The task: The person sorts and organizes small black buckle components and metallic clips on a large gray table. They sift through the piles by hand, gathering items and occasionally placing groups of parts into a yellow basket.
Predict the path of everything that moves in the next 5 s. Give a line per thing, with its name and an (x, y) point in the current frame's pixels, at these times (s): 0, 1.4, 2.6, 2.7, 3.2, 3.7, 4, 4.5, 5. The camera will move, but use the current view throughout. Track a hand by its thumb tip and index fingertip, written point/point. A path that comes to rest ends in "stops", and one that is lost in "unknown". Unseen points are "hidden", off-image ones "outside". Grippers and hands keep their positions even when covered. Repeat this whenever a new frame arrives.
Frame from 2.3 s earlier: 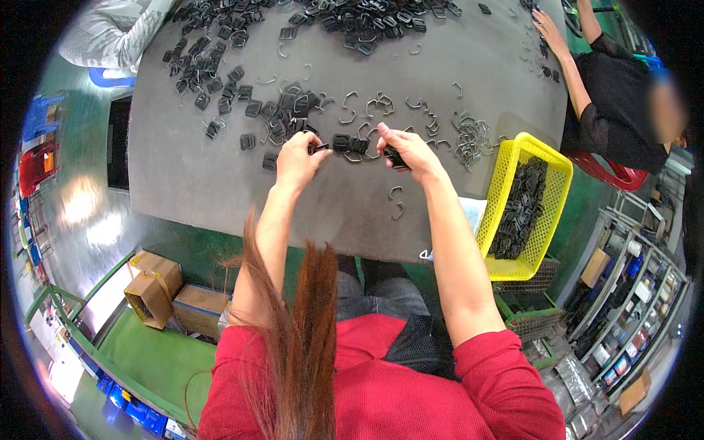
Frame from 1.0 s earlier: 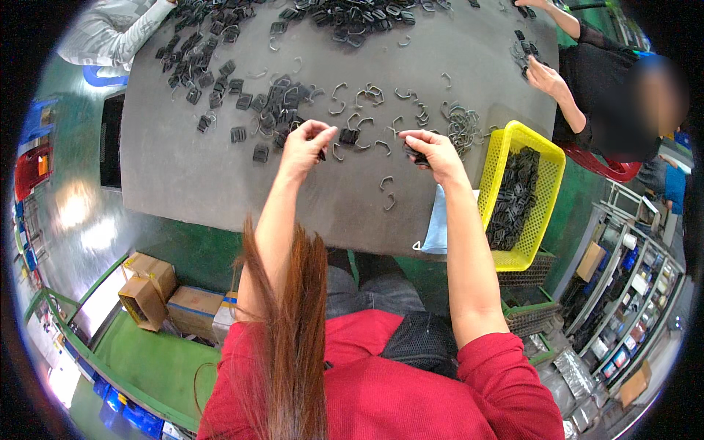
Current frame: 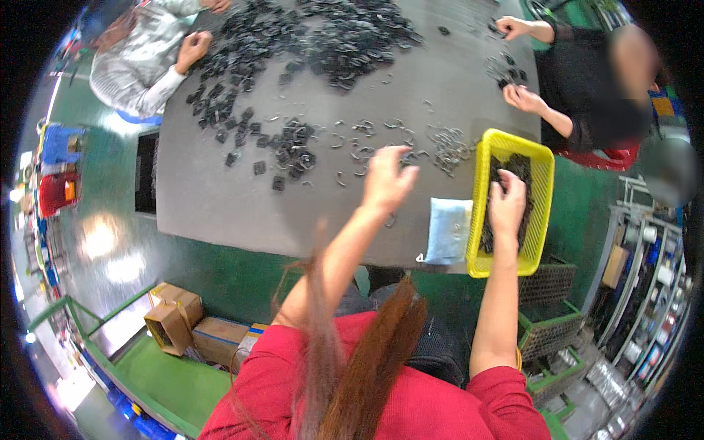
handful of black buckles: hidden hidden (312, 135) (321, 138) (355, 152) (275, 171) (256, 175) (256, 159) (239, 188)
handful of black buckles: hidden hidden (355, 114) (391, 124) (399, 153) (377, 148) (363, 146) (297, 135) (300, 131)
left hand: (413, 171)/(405, 150) (319, 134)/(312, 138) (318, 131)/(319, 133) (325, 122)/(329, 128) (363, 154)/(360, 159) (275, 160)/(274, 174) (256, 156)/(259, 163) (267, 154)/(263, 158) (242, 170)/(244, 177)
right hand: (495, 185)/(502, 173) (331, 125)/(336, 117) (357, 107)/(361, 110) (389, 114)/(396, 115) (389, 135)/(387, 136) (341, 154)/(348, 154) (356, 132)/(354, 132) (300, 134)/(309, 135) (299, 132)/(309, 133)

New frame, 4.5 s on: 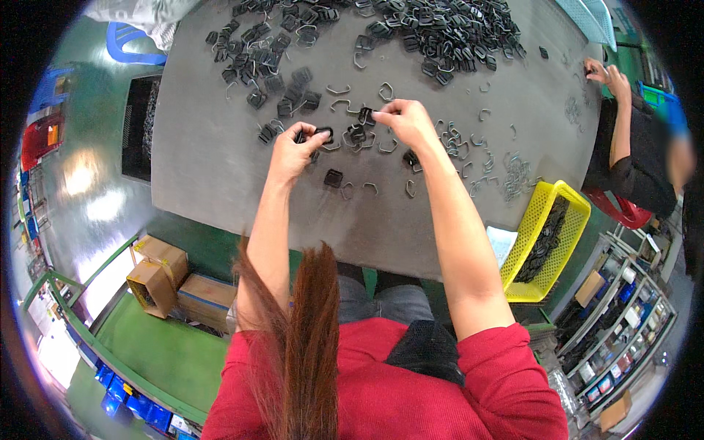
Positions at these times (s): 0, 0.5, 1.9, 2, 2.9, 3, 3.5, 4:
handful of black buckles: (311, 135) (280, 167) (337, 181) (342, 183) hidden hidden hidden hidden
pile of metal clips: (516, 174) (516, 174) (516, 174) (516, 174) (516, 174) (516, 174) (492, 166) (477, 152)
left hand: (328, 133)/(319, 135) (288, 145)/(286, 153) (348, 180)/(344, 177) (353, 181)/(347, 178) (539, 240)/(542, 212) (490, 223)/(496, 199) (437, 241)/(450, 216) (458, 208)/(468, 179)
right hand: (375, 117)/(382, 119) (374, 114)/(383, 117) (425, 139)/(426, 141) (406, 155)/(427, 141) (565, 258)/(576, 256) (556, 248)/(568, 241) (506, 166)/(526, 165) (500, 134)/(517, 126)

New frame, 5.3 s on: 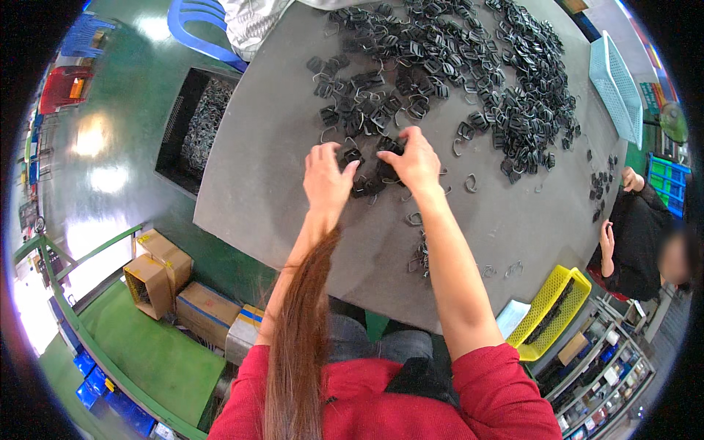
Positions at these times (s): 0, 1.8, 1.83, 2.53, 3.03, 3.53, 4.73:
pile of metal clips: (421, 255) (421, 255) (421, 255) (421, 255) (421, 255) (433, 247) (207, 132)
handful of black buckles: (351, 161) (329, 184) (333, 185) (330, 196) (566, 312) hidden hidden
handful of black buckles: (391, 148) (422, 189) (415, 186) (479, 244) (551, 334) hidden hidden
left hand: (349, 161)/(336, 149) (350, 184)/(343, 180) (352, 187)/(343, 178) (340, 193)/(338, 189) (566, 319)/(568, 307) (455, 288)/(464, 265) (220, 158)/(208, 135)
right hand: (384, 151)/(405, 134) (404, 178)/(403, 177) (395, 180)/(397, 177) (476, 239)/(475, 241) (562, 325)/(560, 324) (509, 259)/(525, 253) (200, 135)/(202, 120)

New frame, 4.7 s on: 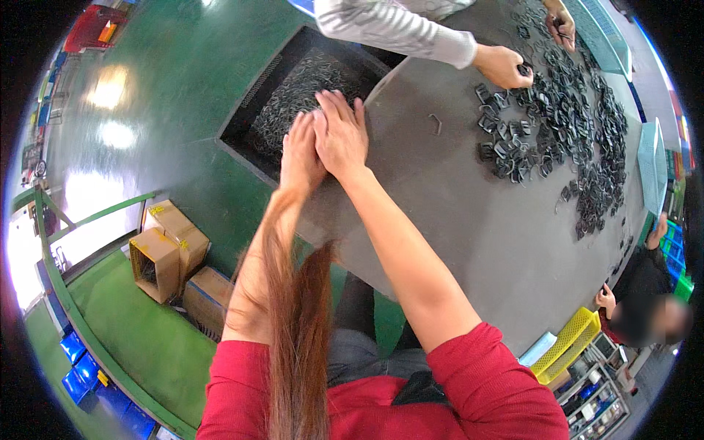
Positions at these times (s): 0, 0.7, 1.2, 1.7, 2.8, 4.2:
cluster of buckles and clips: hidden hidden (613, 225) (577, 271) (560, 283) (577, 312)
left hand: (327, 148)/(320, 115) (486, 228)/(504, 227) (589, 196)/(593, 177) (557, 240)/(556, 231) (538, 293)/(547, 287) (579, 267)/(572, 267)
right hand: (323, 113)/(327, 95) (558, 251)/(565, 246) (593, 201)/(600, 196) (565, 257)/(569, 248) (552, 288)/(555, 290) (553, 274)/(553, 277)

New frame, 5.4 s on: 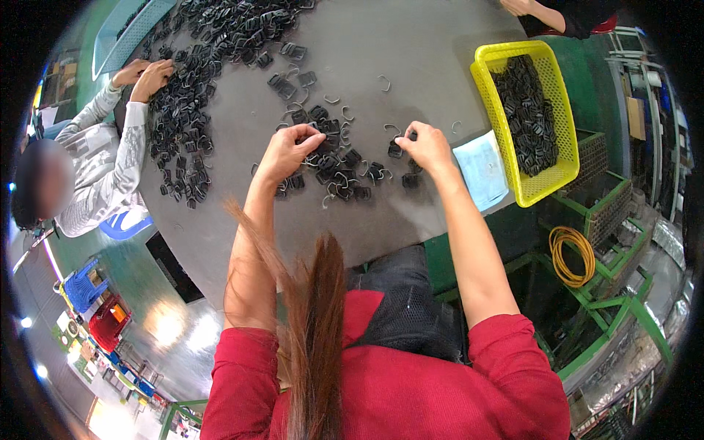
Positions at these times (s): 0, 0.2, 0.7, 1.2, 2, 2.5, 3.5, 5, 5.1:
handful of black buckles: (305, 140) (308, 163) (321, 160) (331, 158) (298, 192) (301, 175) (306, 188) (331, 185) (345, 190)
handful of black buckles: (410, 136) (397, 152) (415, 164) (494, 159) hidden hidden hidden hidden hidden
handful of black buckles: hidden hidden hidden hidden hidden (433, 144) (384, 163) (366, 166) (369, 186)
left hand: (322, 138)/(317, 142) (311, 142)/(323, 149) (355, 157)/(341, 149) (345, 149)/(341, 151) (310, 179)/(313, 178) (301, 153)/(306, 158) (318, 174)/(321, 175) (344, 186)/(332, 180) (350, 191)/(339, 183)
right hand: (398, 146)/(407, 140) (396, 156)/(404, 149) (412, 173)/(425, 158) (486, 154)/(489, 150) (368, 208)/(370, 201) (416, 127)/(419, 127) (383, 169)/(386, 161) (361, 175)/(372, 168) (368, 188)/(377, 179)

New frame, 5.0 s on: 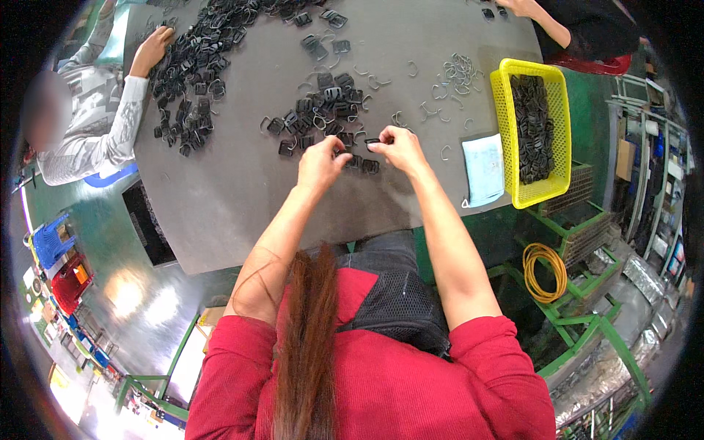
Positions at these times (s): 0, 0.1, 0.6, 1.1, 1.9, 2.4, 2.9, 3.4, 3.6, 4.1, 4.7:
handful of black buckles: (338, 154) (351, 162) (299, 179) (320, 162) hidden hidden hidden hidden hidden hidden hidden
handful of black buckles: (375, 142) (374, 162) (362, 161) (350, 137) hidden hidden hidden hidden hidden hidden hidden
handful of black buckles: hidden hidden hidden hidden hidden hidden (287, 76) (316, 54) (280, 81) (322, 62) (286, 127)
handful of black buckles: hidden hidden hidden hidden hidden hidden hidden hidden (332, 71) (341, 84) (323, 93)
left hand: (351, 157)/(339, 150) (356, 164)/(346, 154) (313, 160)/(312, 164) (324, 161)/(318, 162) (527, 135)/(502, 99) (339, 102)/(322, 89) (283, 69)/(286, 71) (322, 57)/(309, 55) (282, 76)/(284, 76) (327, 64)/(311, 61) (294, 123)/(284, 124)
right hand: (369, 150)/(380, 146) (374, 164)/(384, 157) (360, 167)/(367, 156) (351, 145)/(358, 133) (537, 144)/(550, 132) (358, 95)/(359, 78) (361, 59)/(370, 52) (346, 44)/(355, 39) (331, 77)/(344, 68) (337, 93)/(352, 86) (306, 87)/(312, 95)

